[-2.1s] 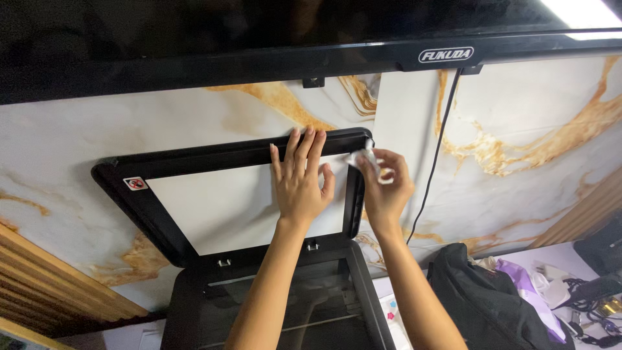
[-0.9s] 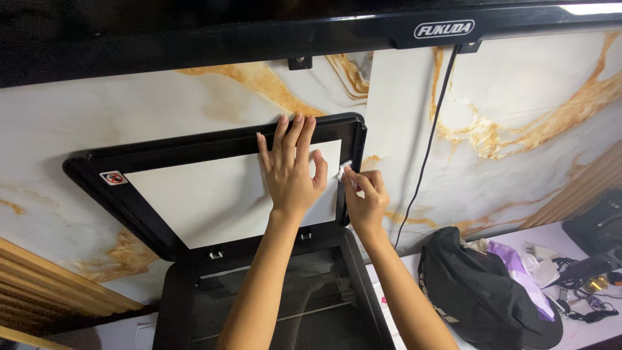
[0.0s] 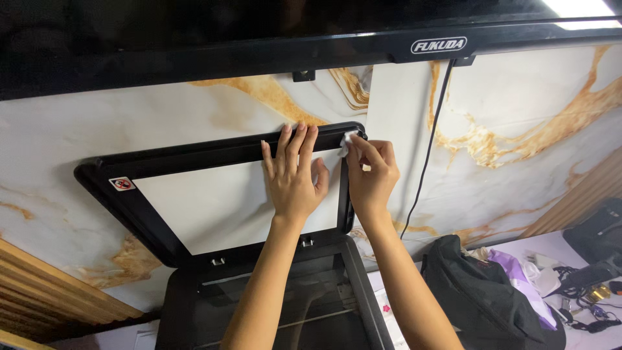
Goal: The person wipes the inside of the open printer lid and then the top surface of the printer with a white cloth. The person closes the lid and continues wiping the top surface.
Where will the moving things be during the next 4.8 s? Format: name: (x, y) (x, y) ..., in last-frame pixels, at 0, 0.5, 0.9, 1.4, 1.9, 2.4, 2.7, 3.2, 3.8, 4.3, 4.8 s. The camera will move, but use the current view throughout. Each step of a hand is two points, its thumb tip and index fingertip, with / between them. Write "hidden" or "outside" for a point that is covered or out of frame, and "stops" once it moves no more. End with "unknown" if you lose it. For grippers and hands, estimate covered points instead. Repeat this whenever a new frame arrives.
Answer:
small white cloth: (347, 142) (345, 142) (347, 140) (348, 152) (345, 172) (345, 187) (344, 194) (346, 194) (345, 201) (341, 204) (339, 207)
left hand: (318, 161)/(313, 127) (318, 162)/(313, 127) (318, 162)/(313, 127) (317, 159)/(311, 125) (317, 158)/(311, 125) (318, 163)/(310, 125) (338, 199)/(339, 180) (339, 204)/(343, 186) (340, 209)/(341, 197) (340, 209)/(339, 203) (340, 214)/(338, 211)
right hand: (351, 144)/(354, 135) (351, 146)/(353, 132) (347, 153)/(350, 138) (346, 166)/(349, 151) (345, 182)/(346, 170) (344, 197)/(346, 185) (352, 203)/(347, 186) (368, 203)/(362, 196) (351, 217)/(352, 213) stops

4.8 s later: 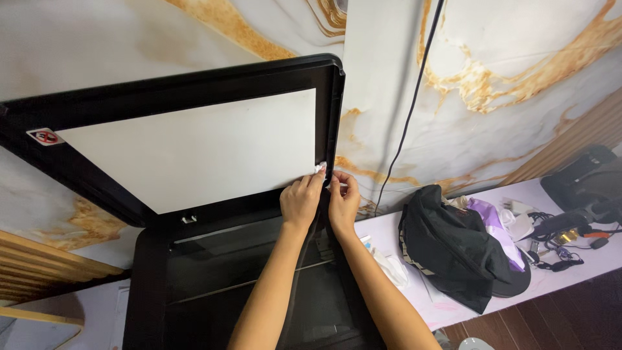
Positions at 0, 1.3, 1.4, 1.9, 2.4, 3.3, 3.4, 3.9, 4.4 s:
small white cloth: (321, 169) (320, 169) (321, 168) (323, 167) (322, 179) (312, 182) (311, 183) (306, 184) (321, 181)
left hand: (321, 176)/(319, 173) (319, 176)/(321, 169) (320, 174)/(321, 166) (320, 174)/(320, 162) (322, 189)/(322, 182) (303, 189)/(307, 184) (301, 190)/(304, 185) (301, 190)/(297, 184) (313, 191)/(314, 182)

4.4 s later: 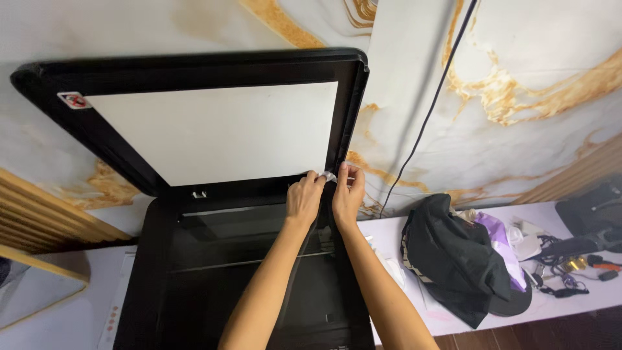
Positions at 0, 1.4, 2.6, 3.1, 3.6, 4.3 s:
small white cloth: (328, 177) (300, 189) (298, 176) (321, 176) (308, 176) (323, 173)
left hand: (318, 185)/(321, 177) (287, 203)/(282, 187) (262, 195)/(249, 174) stops
right hand: (345, 164)/(342, 171) (296, 197)/(303, 188) (291, 192)/(298, 174) (299, 193)/(321, 173) (292, 196)/(309, 171) (296, 194)/(324, 173)

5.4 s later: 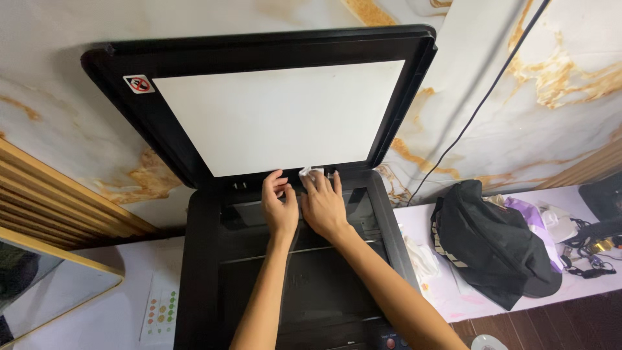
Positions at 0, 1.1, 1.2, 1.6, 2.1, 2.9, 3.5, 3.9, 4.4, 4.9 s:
small white cloth: (311, 174) (278, 176) (285, 176) (309, 173) (291, 174) (256, 180) (261, 179) (283, 177) (272, 187) (268, 199)
left hand: (288, 185)/(280, 170) (232, 188)/(221, 173) (232, 188)/(221, 173) (233, 188)/(222, 172) (233, 187)/(223, 173) (232, 188)/(223, 175) (232, 189)/(223, 176) (232, 187)/(224, 182) (271, 188)/(271, 186) (269, 199)/(272, 191)
right hand: (303, 196)/(305, 175) (273, 194)/(273, 178) (281, 194)/(280, 178) (304, 187)/(304, 175) (284, 191)/(284, 177) (256, 201)/(253, 183) (259, 197)/(259, 182) (283, 192)/(281, 180) (285, 203)/(272, 198) (277, 199)/(276, 197)

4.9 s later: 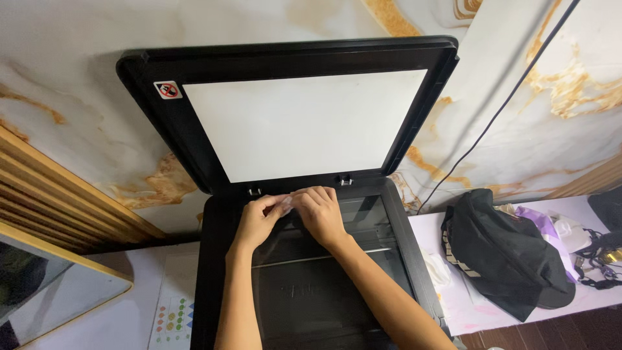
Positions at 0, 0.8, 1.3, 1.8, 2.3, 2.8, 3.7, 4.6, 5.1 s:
small white cloth: (286, 203) (257, 186) (249, 186) (230, 188) (236, 190) (215, 189) (194, 189) (203, 158) (183, 115)
left hand: (286, 203)/(288, 195) (249, 191)/(246, 186) (244, 194)/(240, 191) (230, 193)/(224, 189) (237, 195)/(232, 190) (222, 190)/(215, 189) (196, 194)/(193, 188) (214, 163)/(209, 159) (194, 125)/(190, 116)
right hand: (295, 203)/(294, 201) (298, 199)/(293, 191) (300, 199)/(293, 190) (299, 197)/(294, 190) (295, 200)/(290, 191) (277, 184)/(273, 186) (262, 211)/(259, 177) (263, 215)/(260, 180) (265, 216)/(260, 180)

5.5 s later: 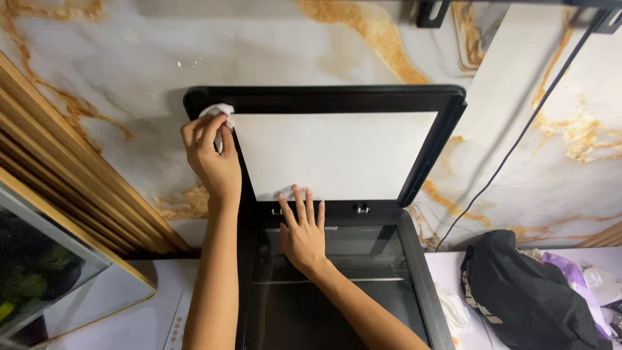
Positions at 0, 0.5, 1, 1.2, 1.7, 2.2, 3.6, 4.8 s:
small white cloth: (218, 116) (216, 110) (206, 109) (210, 116) (221, 146) (211, 119) (210, 111) (258, 111)
left hand: (226, 124)/(224, 113) (227, 119)/(226, 108) (212, 119)/(214, 111) (219, 131)/(218, 123) (228, 159)/(228, 152) (217, 133)/(218, 125) (213, 123)/(214, 114) (272, 127)/(277, 114)
right hand: (284, 228)/(281, 194) (286, 131)/(293, 97) stops

